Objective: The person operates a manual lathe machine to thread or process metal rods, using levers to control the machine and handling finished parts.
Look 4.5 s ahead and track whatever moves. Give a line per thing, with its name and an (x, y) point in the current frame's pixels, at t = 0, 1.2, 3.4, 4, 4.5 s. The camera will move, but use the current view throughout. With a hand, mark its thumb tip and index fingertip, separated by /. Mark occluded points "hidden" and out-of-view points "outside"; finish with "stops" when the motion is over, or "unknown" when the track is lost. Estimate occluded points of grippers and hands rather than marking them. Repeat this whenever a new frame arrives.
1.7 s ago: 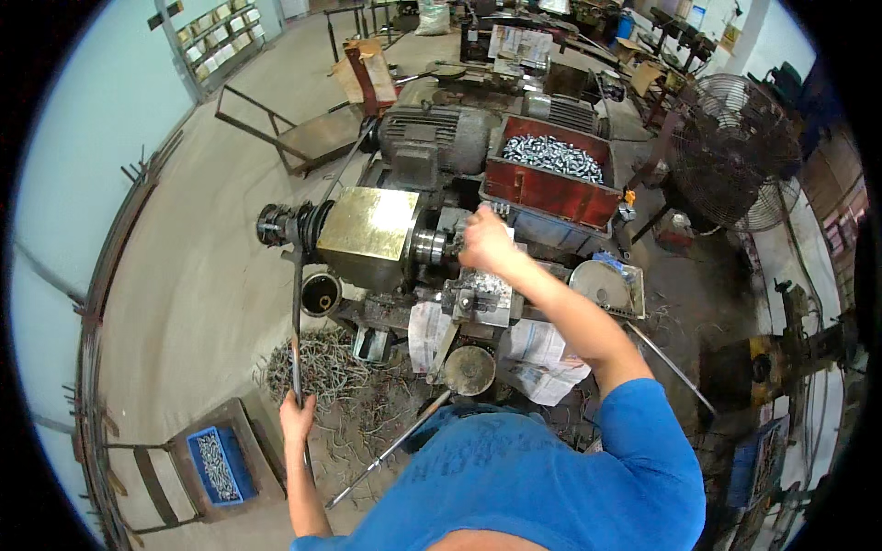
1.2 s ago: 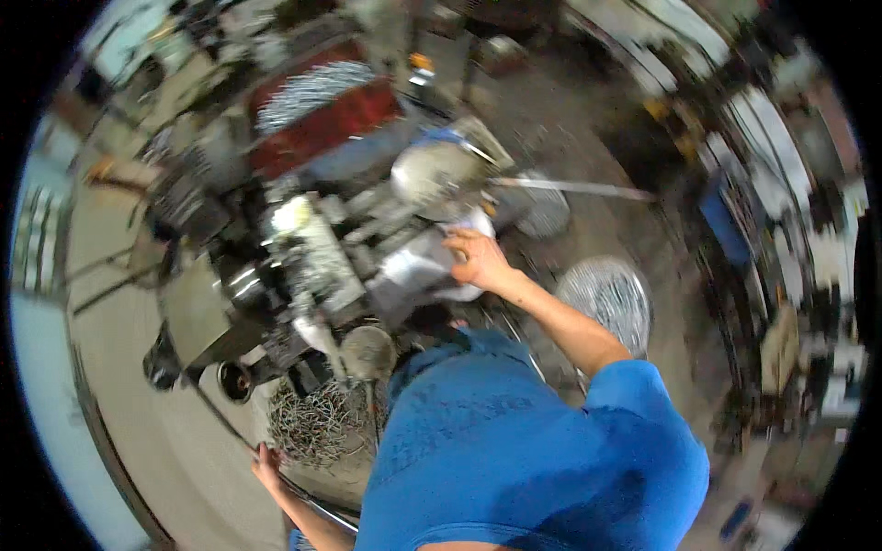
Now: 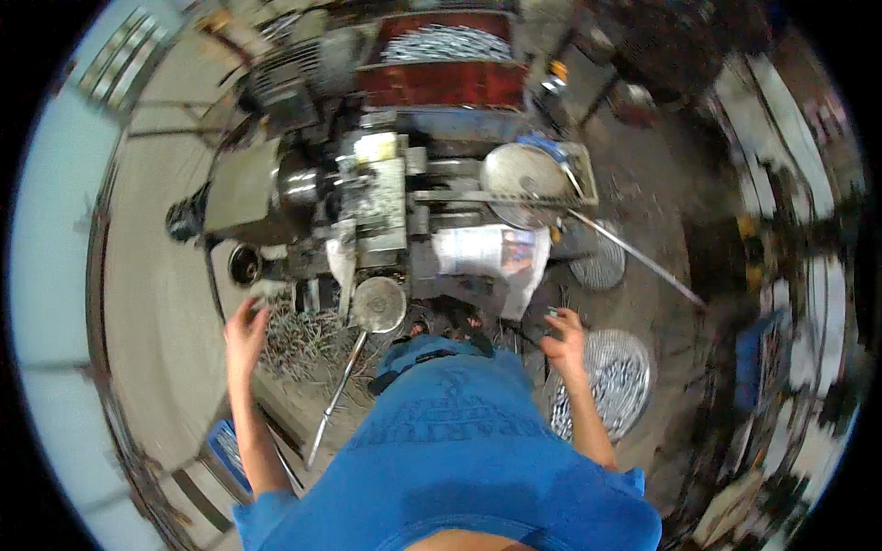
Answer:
steel feed lever with large round disc: (634, 253) hidden (621, 274) (557, 309) (637, 246)
small steel workpiece: (553, 313) (326, 180) stops
left hand: (265, 312)/(259, 298) (227, 340)/(220, 327) (347, 368)/(342, 353) (350, 373)/(353, 359) (362, 373)/(358, 358)
right hand: (546, 340)/(550, 318) (345, 199)/(346, 189) (622, 285)/(628, 285) (553, 335)/(558, 337) (627, 244)/(643, 229)

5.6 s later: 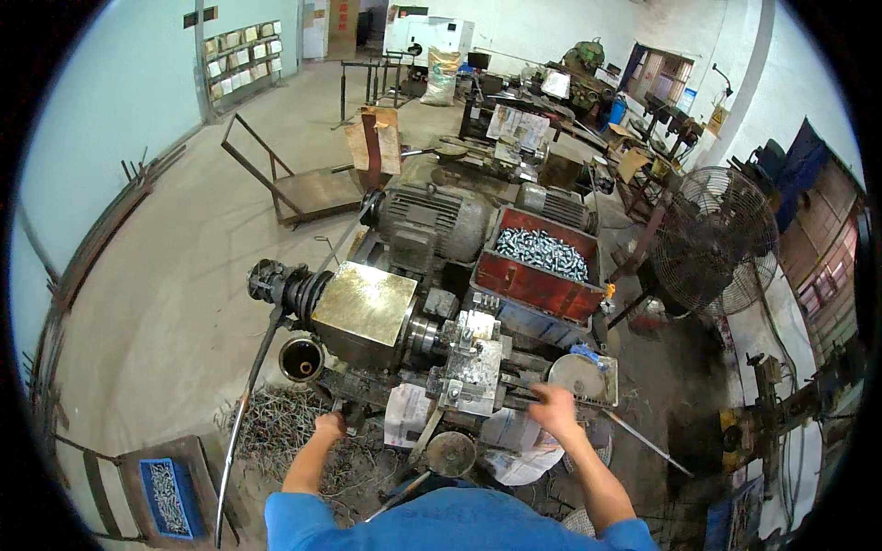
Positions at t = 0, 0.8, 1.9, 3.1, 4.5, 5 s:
long bent steel clamping lever: (244, 399) (278, 425) (257, 407) (298, 426) (298, 426) (275, 438)
small steel workpiece: hidden hidden hidden (492, 435) (464, 385) (441, 332)
left hand: (343, 428)/(336, 424) (286, 450)/(275, 457) (251, 425)/(251, 427) (466, 424)/(472, 433) (290, 418)/(292, 410) (284, 453)/(276, 456)
right hand: (532, 407)/(534, 388) (441, 355)/(447, 349) (551, 542)/(554, 541) (504, 456)/(495, 438) (467, 396)/(462, 385) (444, 355)/(449, 347)

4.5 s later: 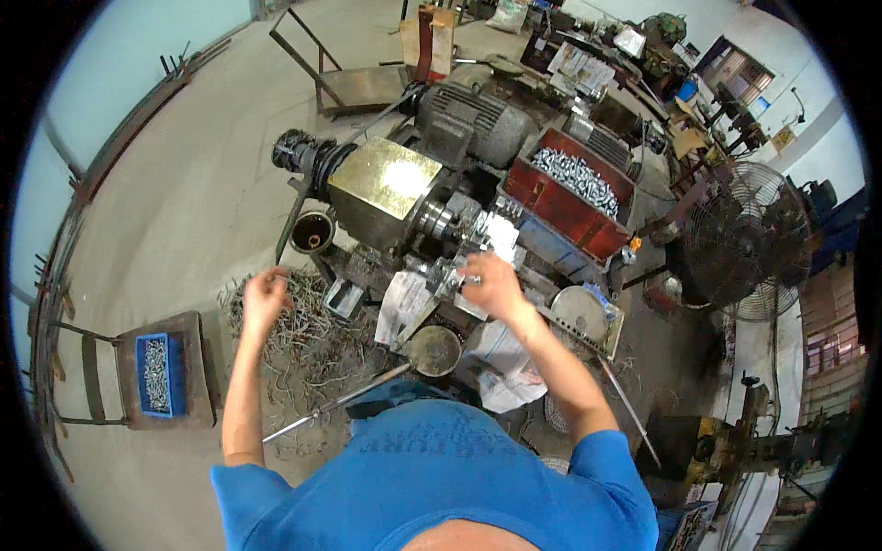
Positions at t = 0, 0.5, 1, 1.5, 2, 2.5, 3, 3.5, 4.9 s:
long bent steel clamping lever: (280, 252) (262, 299) (237, 276) (229, 275) stops
steel feed lever with small round hub: (338, 402) (338, 402) (338, 402) (338, 402) (338, 402) (338, 402) (346, 384) (344, 385) (353, 387)
steel feed lever with large round disc: (630, 408) (630, 408) (630, 408) (630, 408) (630, 408) (624, 408) (560, 420) (569, 418) (627, 411)
small steel workpiece: (466, 277) (455, 224) (459, 230) stops
left hand: (282, 281)/(286, 273) (270, 322)/(262, 324) (230, 308)/(228, 304) (251, 273)/(247, 264) (324, 300)/(323, 296) (343, 367)/(342, 353) (350, 389)/(356, 380) (345, 391)/(348, 384) (338, 314)/(333, 303)
right hand: (466, 289)/(463, 276) (453, 248)/(460, 242) (457, 251)/(460, 243) (481, 286)/(482, 263) (586, 385)/(601, 363) (614, 414)/(626, 406) (546, 438)/(548, 442) (558, 437)/(560, 442) (534, 328)/(537, 307)

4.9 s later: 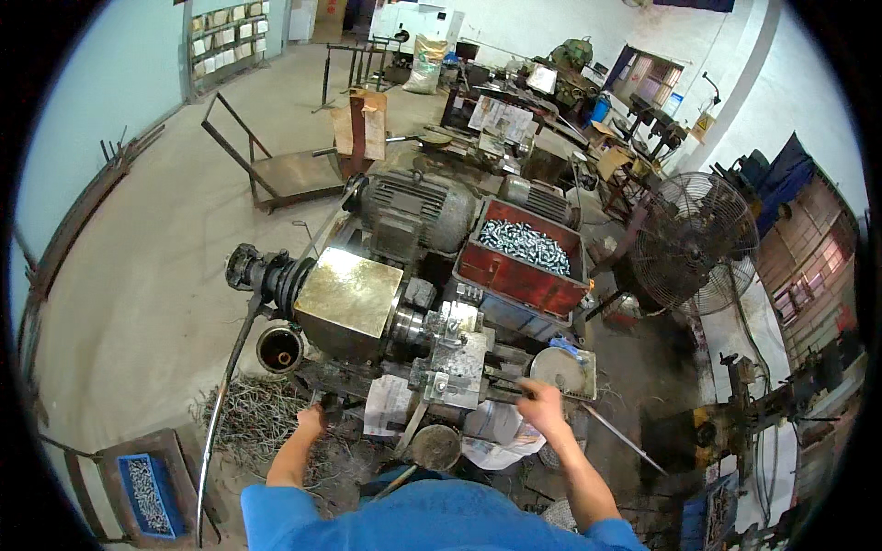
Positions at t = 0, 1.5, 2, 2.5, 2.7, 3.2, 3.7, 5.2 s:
long bent steel clamping lever: (219, 399) (251, 412) (235, 387) (232, 403) (238, 408) (248, 407) (256, 432) (256, 432)
small steel workpiece: (431, 331) (555, 359) hidden hidden hidden hidden hidden hidden
small steel workpiece: hidden hidden hidden hidden hidden hidden (497, 427) (426, 326)
left hand: (322, 422)/(315, 412) (260, 424)/(259, 430) (244, 410)/(243, 413) (240, 412)/(239, 419) (244, 419)/(241, 427) (256, 423)/(251, 425) (470, 414)/(474, 423) (236, 444)/(233, 434)
right hand: (522, 403)/(520, 383) (551, 380)/(553, 357) (566, 540)/(567, 539) (527, 548)/(532, 546) outside (532, 542)/(536, 542) (513, 456)/(503, 431) (434, 348)/(436, 338)

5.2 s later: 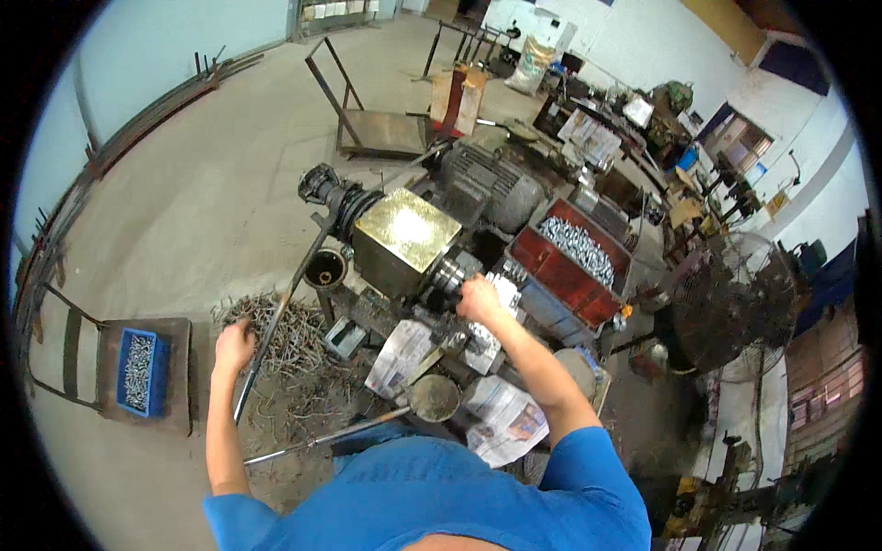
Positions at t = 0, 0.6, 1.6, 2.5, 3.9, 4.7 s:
long bent steel clamping lever: (270, 326) (280, 301) (251, 289) stops
steel feed lever with small round hub: (328, 438) (328, 438) (328, 438) (339, 422) (354, 428) (354, 428)
steel feed lever with large round disc: (611, 466) (611, 466) (611, 466) (550, 474) (612, 461) (612, 461)
left hand: (248, 333)/(249, 324) (262, 345)/(261, 334) (326, 337)/(329, 333) (339, 426)/(349, 415) (333, 342)/(324, 331) (329, 328)/(325, 323)
right hand: (464, 307)/(468, 299) (461, 309)/(462, 302) (549, 427)/(554, 414) (537, 489)/(545, 491) (505, 506)/(515, 500) (491, 330)/(496, 312)

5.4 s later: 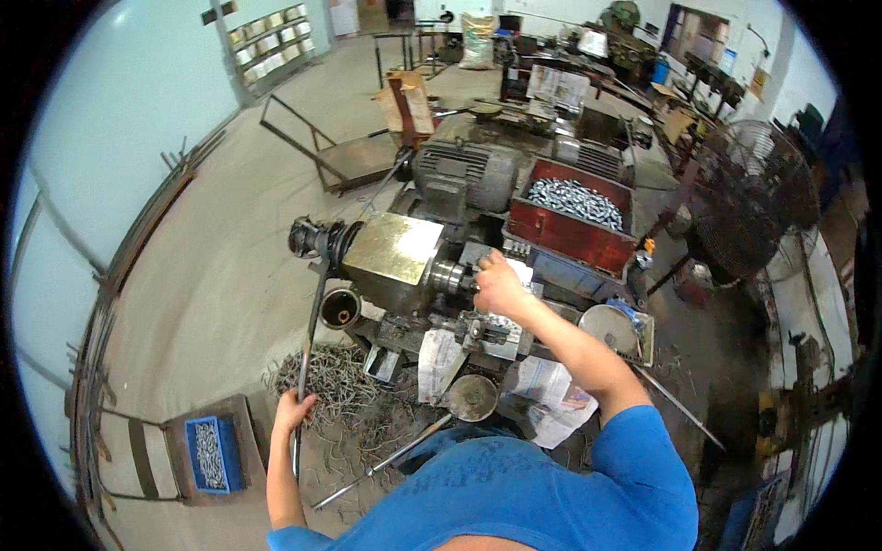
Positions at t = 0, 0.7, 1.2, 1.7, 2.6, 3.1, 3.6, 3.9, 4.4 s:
long bent steel clamping lever: (303, 375) (293, 353) (293, 348) (302, 369) (300, 386) (300, 386) (300, 386) (301, 364) (259, 341)
small steel workpiece: hidden hidden hidden hidden (487, 362) (470, 352) (470, 285) (467, 284) (476, 284)
left hand: (313, 396)/(310, 399) (297, 372)/(297, 374) (293, 365)/(294, 369) (304, 381)/(299, 382) (490, 366)/(483, 373) (449, 356)/(450, 364) (286, 389)/(285, 382) (312, 401)/(304, 401) (252, 372)/(250, 368)
right hand: (483, 295)/(488, 283) (560, 485)/(574, 464) (590, 521)/(593, 518) (601, 515)/(608, 516) (501, 390)/(492, 368) (489, 374)/(477, 357) (478, 297)/(478, 290) stops

